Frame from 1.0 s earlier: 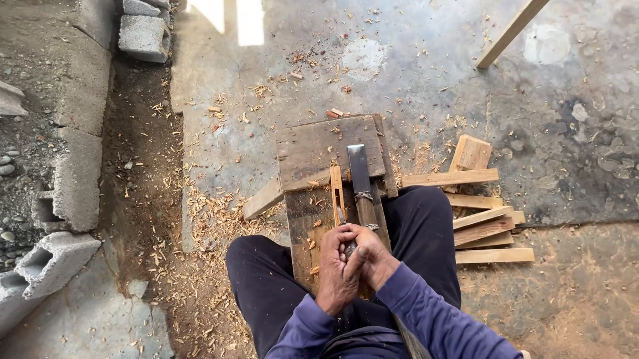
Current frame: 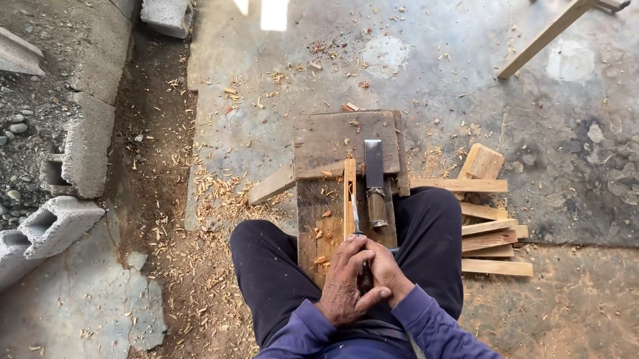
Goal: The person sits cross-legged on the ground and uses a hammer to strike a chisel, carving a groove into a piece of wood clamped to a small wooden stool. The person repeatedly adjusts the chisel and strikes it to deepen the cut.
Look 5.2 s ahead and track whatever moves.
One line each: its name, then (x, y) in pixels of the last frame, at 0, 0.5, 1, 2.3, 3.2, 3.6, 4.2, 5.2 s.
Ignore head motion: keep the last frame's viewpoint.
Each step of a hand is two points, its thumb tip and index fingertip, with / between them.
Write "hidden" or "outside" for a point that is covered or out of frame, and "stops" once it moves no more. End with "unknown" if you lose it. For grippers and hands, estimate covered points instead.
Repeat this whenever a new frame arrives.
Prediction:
narrow chisel with dark handle: (358, 235) (359, 227) (370, 245) (354, 235) (354, 231) (352, 235) (353, 231) (346, 224)
left hand: (387, 293)/(371, 253) (370, 283)/(362, 249) (365, 258)/(351, 235) (367, 254)/(349, 225) (375, 248)/(354, 217) (372, 269)/(348, 223) (376, 268)/(348, 222) (368, 255)/(345, 219)
right hand: (364, 237)/(352, 244) (364, 228)/(352, 233) (374, 241)/(363, 248) (361, 239)/(359, 226) (355, 220)/(347, 232) (355, 223)/(346, 227) (355, 217)/(348, 224) (348, 212)/(341, 227)

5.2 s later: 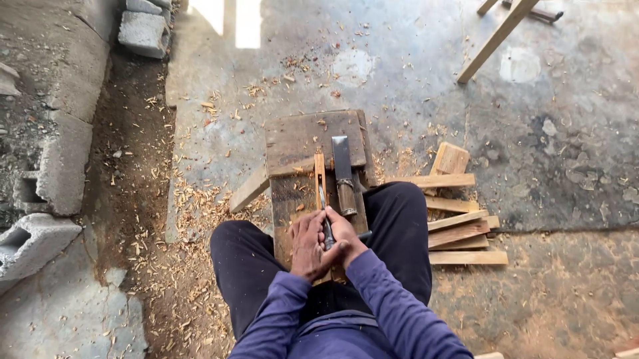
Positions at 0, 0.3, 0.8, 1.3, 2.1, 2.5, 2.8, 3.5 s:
narrow chisel with dark handle: (326, 218) (325, 222) (330, 228) (321, 221) (324, 224) (323, 212) (368, 228) (369, 233)
wooden piece with carved slot: (319, 197) (319, 197) (319, 197) (319, 197) (319, 197) (319, 197) (324, 219) (305, 212)
left hand: (346, 245)/(324, 212) (345, 253)/(323, 217) (349, 267)/(321, 229) (324, 246)/(317, 220) (340, 257)/(323, 228) (323, 247)/(320, 222) (333, 236)/(305, 218) (323, 195)/(306, 190)
right hand: (328, 208)/(322, 223) (327, 212)/(318, 227) (334, 220)/(325, 237) (328, 215)/(320, 234) (332, 219)/(320, 229) (329, 213)/(317, 224) (367, 227)/(356, 239) (370, 232)/(359, 245)

